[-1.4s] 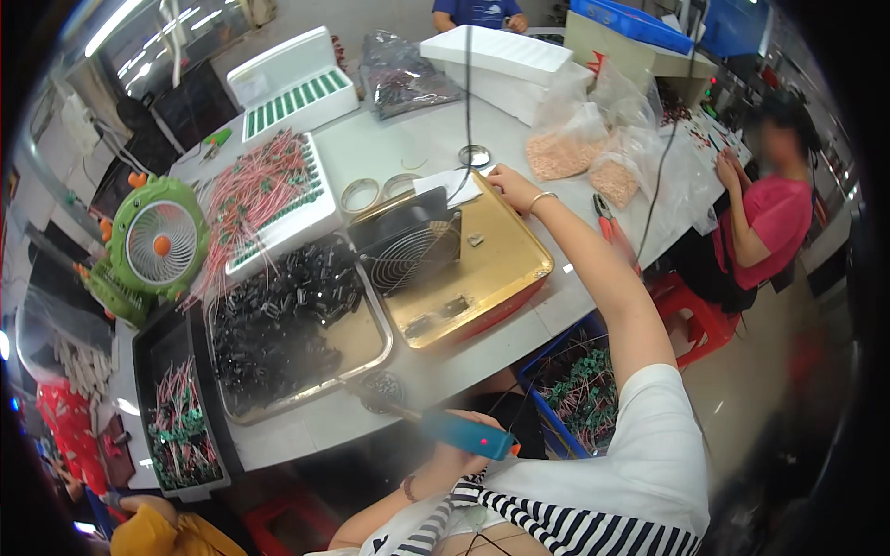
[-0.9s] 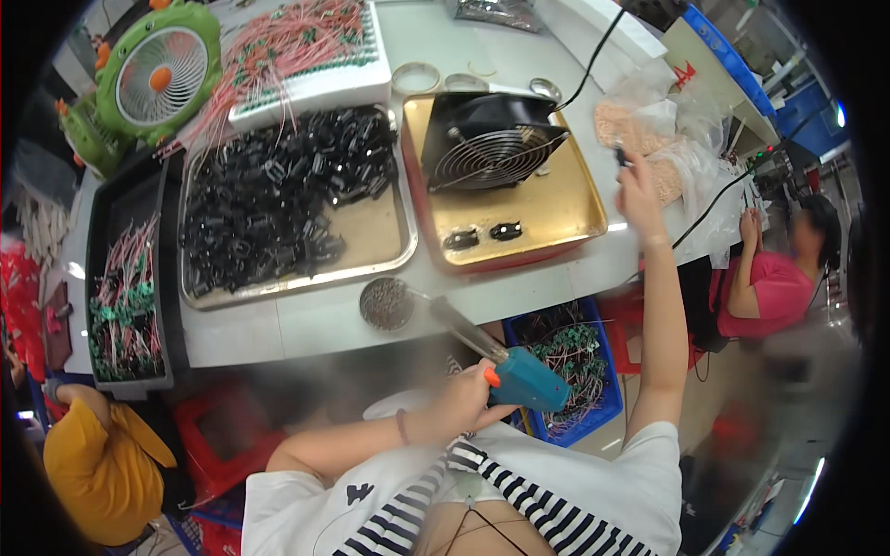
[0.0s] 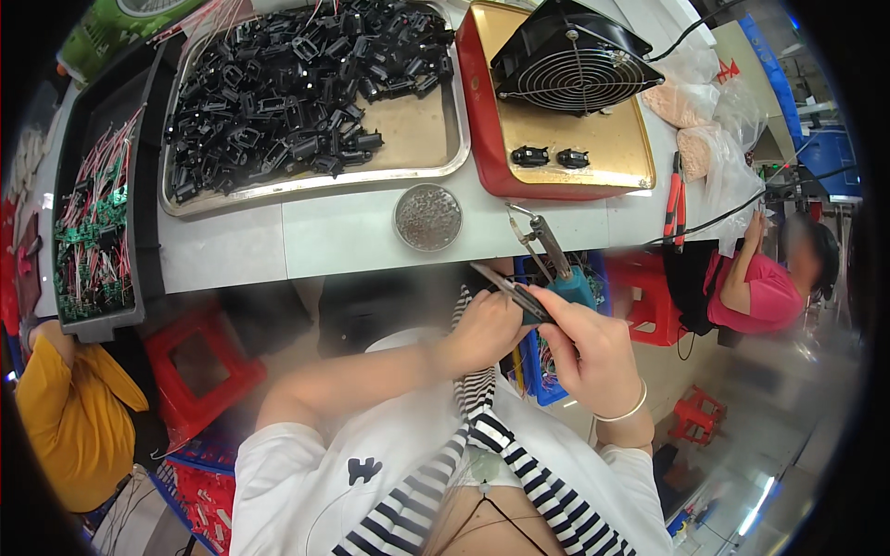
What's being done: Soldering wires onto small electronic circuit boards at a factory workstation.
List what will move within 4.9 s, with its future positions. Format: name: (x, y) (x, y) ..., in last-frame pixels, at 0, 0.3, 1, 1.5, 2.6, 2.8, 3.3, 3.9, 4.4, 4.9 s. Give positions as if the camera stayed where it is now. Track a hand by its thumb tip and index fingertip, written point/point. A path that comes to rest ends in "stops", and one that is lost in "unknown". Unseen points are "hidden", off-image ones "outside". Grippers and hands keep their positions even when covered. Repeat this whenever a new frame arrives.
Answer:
blue soldering gun: (567, 284) (565, 277) (557, 276) (564, 269) (677, 289) (648, 298) (468, 339) (529, 331) (632, 316) (720, 233)
black utility knife: (520, 296) (508, 283) (533, 308) (527, 331) (645, 369) (686, 362) (533, 174) (679, 365) (667, 357) (710, 307)
left hand: (526, 333)/(526, 299) (525, 326)/(527, 291) (525, 324)/(519, 299) (535, 322)/(520, 290) (601, 355)/(602, 297) (592, 366)/(589, 306) (527, 371)/(520, 359) (542, 374)/(549, 347) (565, 359)/(567, 314) (592, 336)/(616, 288)
right hand: (548, 332)/(538, 289) (536, 305)/(524, 270) (551, 335)/(537, 291) (527, 350)/(523, 307) (659, 342)/(653, 297) (690, 328)/(682, 319) (502, 199)/(521, 160) (672, 360)/(662, 343) (622, 391)/(661, 332) (686, 251)/(717, 285)

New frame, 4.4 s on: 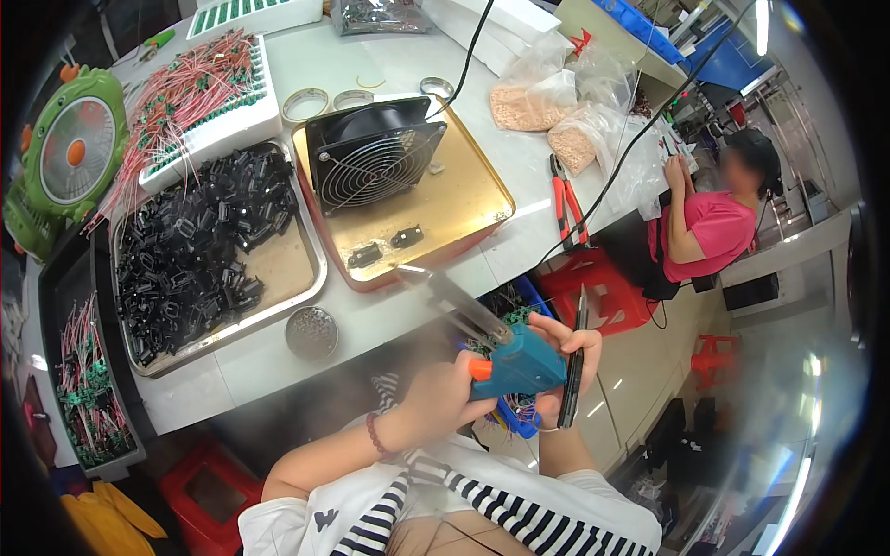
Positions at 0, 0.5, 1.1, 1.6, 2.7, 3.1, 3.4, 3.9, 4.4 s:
blue soldering gun: (516, 346) (584, 223) (510, 189) (517, 195) stops
black utility knife: (574, 366) (610, 296) (524, 221) (515, 328) (508, 93) (470, 90) stops
left hand: (494, 399)/(477, 360) (503, 372)/(497, 325) (410, 410)/(409, 402) (310, 382)/(308, 383) (240, 375)/(240, 376) (254, 378)/(254, 377) (272, 367)/(268, 363) (295, 377)/(273, 334) (293, 399)/(261, 363)
right hand: (532, 416)/(567, 342) (567, 254)/(613, 268) (516, 227)/(518, 202) (543, 343)/(525, 296) (514, 88)/(503, 77) (486, 104)/(478, 102) (567, 149)/(557, 140) unknown

